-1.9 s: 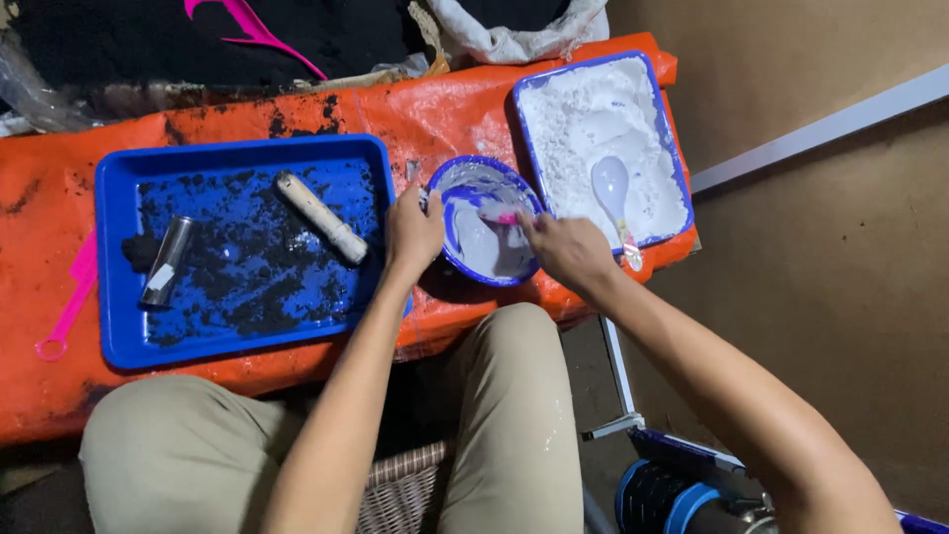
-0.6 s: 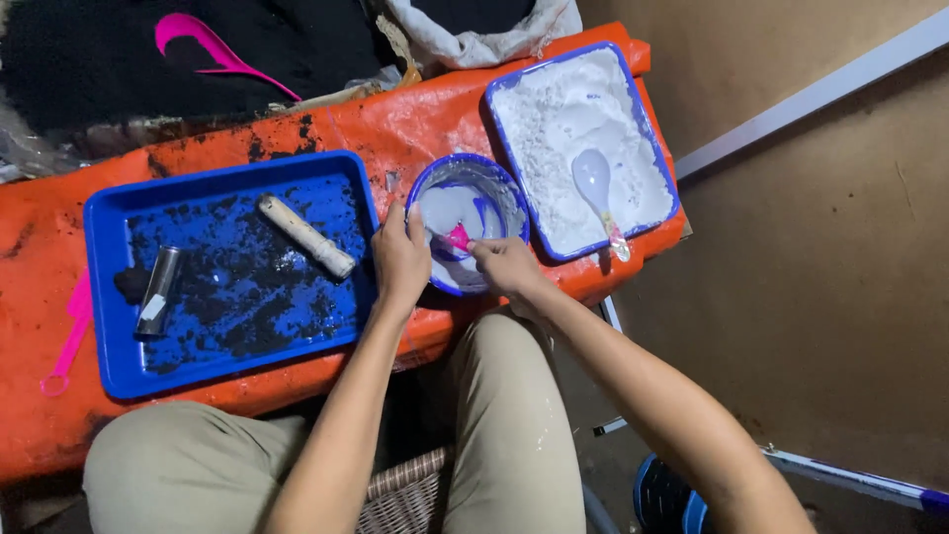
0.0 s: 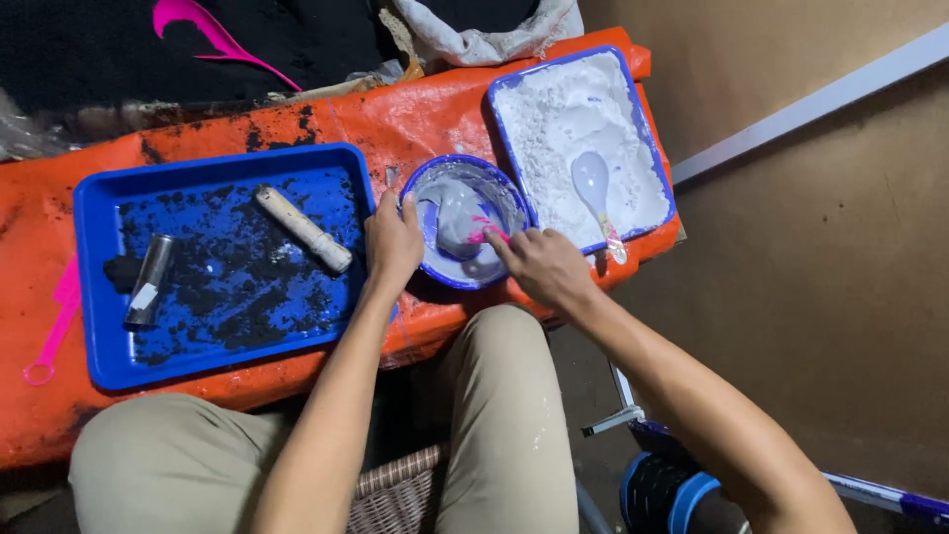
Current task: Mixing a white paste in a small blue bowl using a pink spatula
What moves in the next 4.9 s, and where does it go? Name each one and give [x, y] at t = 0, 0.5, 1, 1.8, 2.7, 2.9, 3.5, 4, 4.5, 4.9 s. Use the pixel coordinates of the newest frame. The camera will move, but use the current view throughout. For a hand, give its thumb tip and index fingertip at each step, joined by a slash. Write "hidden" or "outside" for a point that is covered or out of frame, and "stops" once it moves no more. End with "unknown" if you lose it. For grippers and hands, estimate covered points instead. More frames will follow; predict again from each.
pink spatula: [485, 233] [485, 197] [485, 254] [475, 231] [471, 226] [476, 250] [491, 241] [447, 238] [462, 191] [479, 258]
left hand: [408, 191]/[405, 206] [413, 190]/[410, 189] [406, 190]/[405, 202] [396, 200]/[391, 190] [399, 208]/[393, 207] stops
right hand: [517, 258]/[491, 232] [533, 231]/[513, 216] [492, 261]/[488, 256] [497, 241]/[485, 247] [481, 236]/[484, 243] [480, 275]/[481, 275] [507, 251]/[501, 256] [448, 248]/[445, 251] [496, 209]/[476, 209] [482, 262]/[485, 266]

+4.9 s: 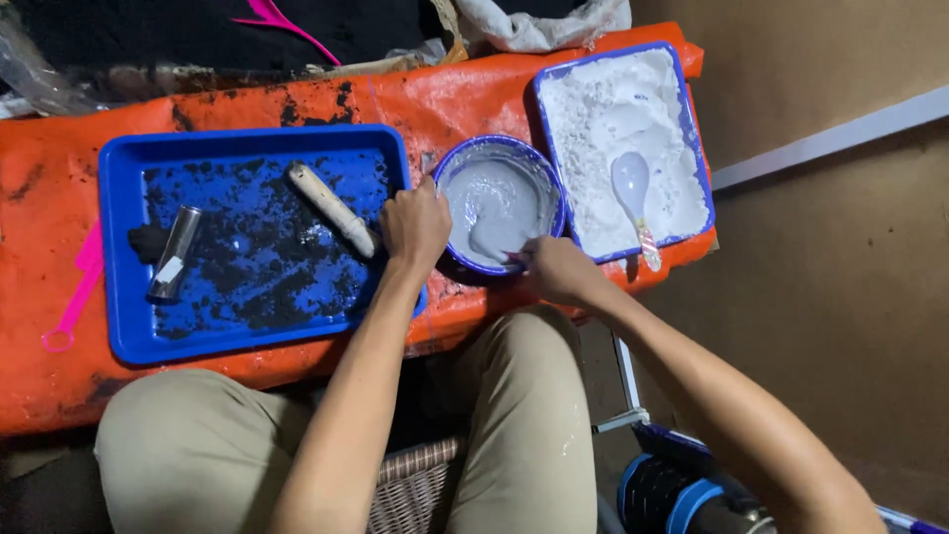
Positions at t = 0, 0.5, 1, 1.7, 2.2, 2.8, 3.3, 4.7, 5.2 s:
pink spatula: [516, 257] [529, 231] [536, 218] [527, 199] [532, 195] [515, 222] [519, 172] [502, 174] [497, 228]
left hand: [438, 194]/[431, 195] [441, 195]/[434, 197] [436, 193]/[427, 194] [434, 201]/[427, 200] [441, 197]/[435, 201] [440, 190]/[436, 199] [441, 194]/[434, 199] [446, 168]/[440, 175] [457, 167]/[446, 179]
right hand: [520, 261]/[520, 265] [536, 253]/[541, 256] [543, 219]/[539, 225] [574, 235]/[567, 233] [569, 226]/[566, 221] [523, 225]/[522, 236] [536, 196]/[534, 194] [525, 184]/[518, 196] [544, 231]/[539, 243]

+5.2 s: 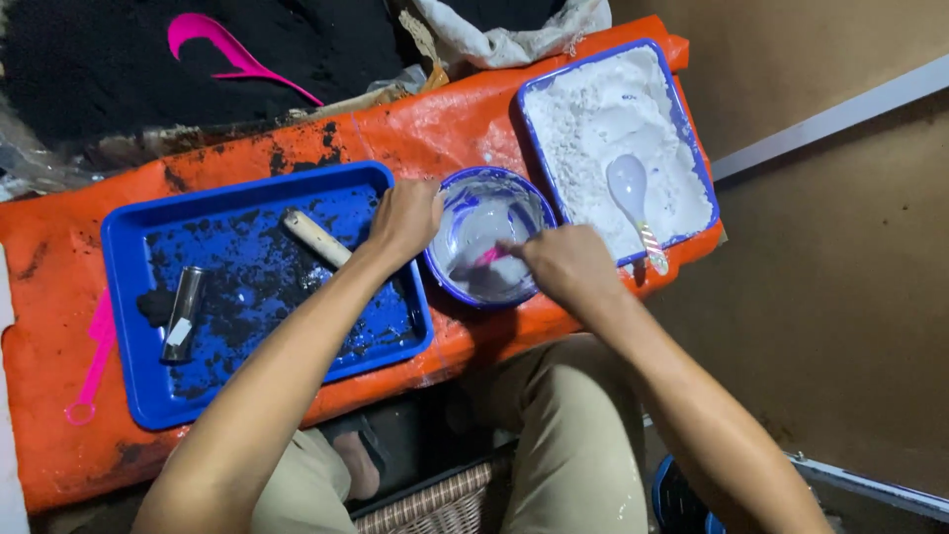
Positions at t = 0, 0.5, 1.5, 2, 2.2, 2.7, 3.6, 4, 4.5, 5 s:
pink spatula: [491, 255] [524, 244] [511, 237] [512, 263] [507, 253] [475, 241] [541, 214] [462, 240] [496, 252] [516, 186]
small blue bowl: [489, 236] [492, 229] [494, 236] [488, 223] [487, 223] [488, 222] [485, 211] stops
left hand: [446, 195]/[436, 207] [444, 191]/[437, 202] [447, 197]/[441, 204] [438, 188]/[433, 195] [434, 186]/[426, 195] [431, 189]/[422, 199] [425, 189]/[419, 197] [423, 187]/[419, 194] [426, 192]/[419, 199] [428, 193]/[421, 196]
right hand: [538, 254]/[535, 266] [552, 266]/[544, 257] [558, 241]/[525, 229] [521, 298]/[519, 291] [514, 267]/[509, 266] [486, 265]/[470, 254] [556, 227]/[544, 222] [463, 241]/[460, 242] [506, 266]/[498, 266] [541, 190]/[544, 202]

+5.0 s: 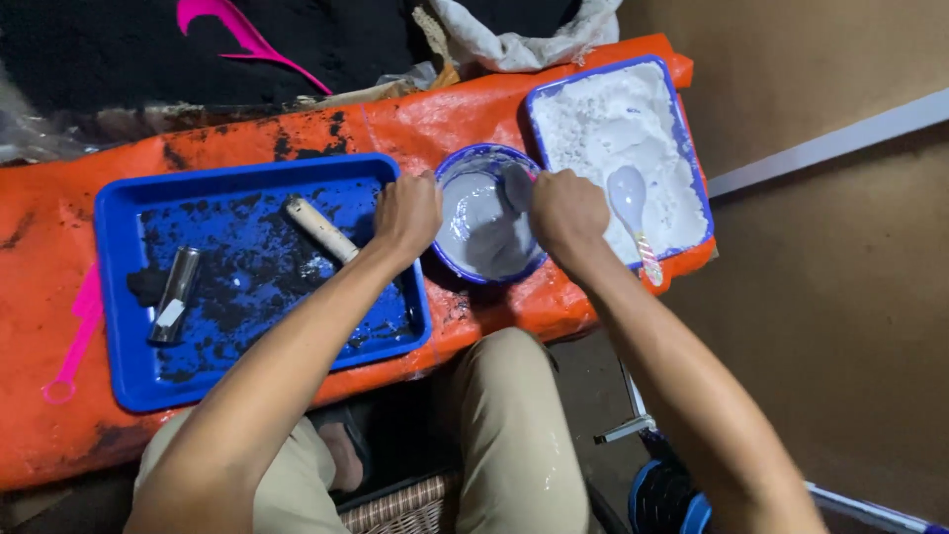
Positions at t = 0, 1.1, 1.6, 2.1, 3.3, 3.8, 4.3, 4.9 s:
pink spatula: [523, 188] [496, 224] [533, 218] [520, 192] [516, 203] [523, 260] [500, 244] [542, 186]
left hand: [436, 189]/[428, 191] [433, 185]/[424, 181] [444, 174]/[437, 161] [455, 177]/[451, 172] [459, 178]/[454, 175] [451, 175]/[446, 177] [458, 176]/[451, 191] [441, 172]/[431, 185]
right hand: [549, 194]/[550, 206] [544, 239]/[519, 218] [579, 245]/[552, 207] [561, 235]/[557, 223] [559, 206]/[529, 187] [529, 286]/[530, 280] [499, 251]/[498, 258] [568, 219]/[561, 182]

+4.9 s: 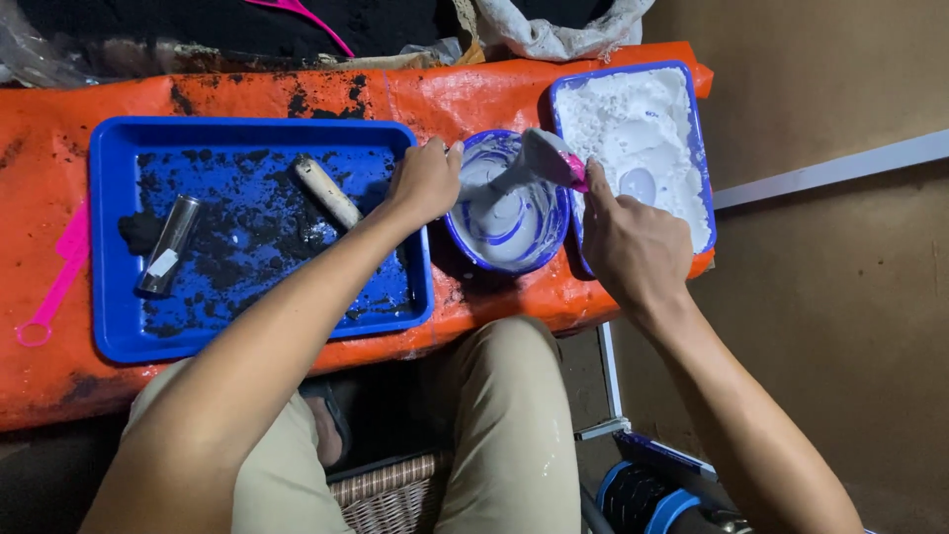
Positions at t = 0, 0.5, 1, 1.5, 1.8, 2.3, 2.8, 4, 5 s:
pink spatula: [572, 169] [612, 141] [572, 200] [543, 220] [552, 211] [545, 212] [550, 216] [523, 218] [509, 229]
left hand: [462, 148]/[449, 161] [459, 176]/[444, 172] [468, 168]/[462, 148] [475, 175]/[475, 167] [480, 190]/[479, 169] [487, 189]/[476, 175] [496, 151]/[473, 196] [472, 174]/[472, 147] [484, 183]/[479, 159]
right hand: [595, 205]/[591, 168] [640, 175]/[630, 136] [573, 229]/[583, 192] [551, 239]/[546, 209] [560, 227]/[561, 197] [556, 229]/[555, 203] [562, 226]/[554, 214] [547, 242]/[537, 214] [519, 252]/[506, 247]

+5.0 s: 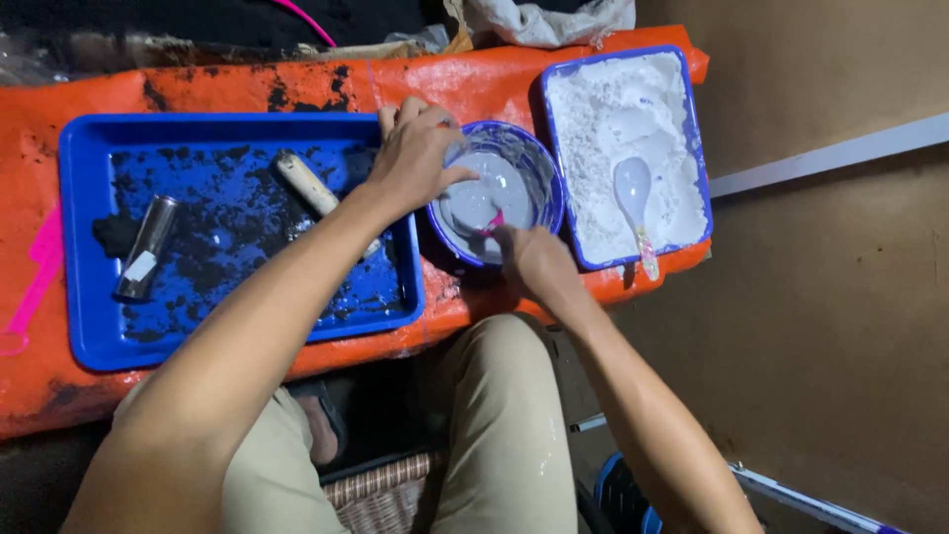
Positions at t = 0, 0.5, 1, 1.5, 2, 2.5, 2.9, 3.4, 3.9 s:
pink spatula: [495, 223] [516, 246] [487, 215] [482, 234] [516, 186] [510, 201] [491, 146] [508, 222] [488, 150]
small blue bowl: [495, 193] [495, 193] [503, 203] [497, 207] [484, 189] [475, 187] [473, 190] [478, 186] [467, 187]
left hand: [468, 176]/[461, 151] [451, 198]/[468, 147] [448, 177]/[455, 154] [440, 164]/[448, 155] [430, 150]/[442, 131] [425, 146]/[440, 128] [430, 148]/[442, 133] [429, 144]/[441, 130] [430, 145]/[436, 126]
right hand: [507, 246]/[493, 241] [534, 249]/[519, 249] [486, 228]/[475, 228] [493, 254]/[477, 254] [526, 198]/[511, 196] [558, 235]/[548, 232] [541, 170]/[535, 161] [533, 244]/[541, 249] [509, 174]/[514, 176]

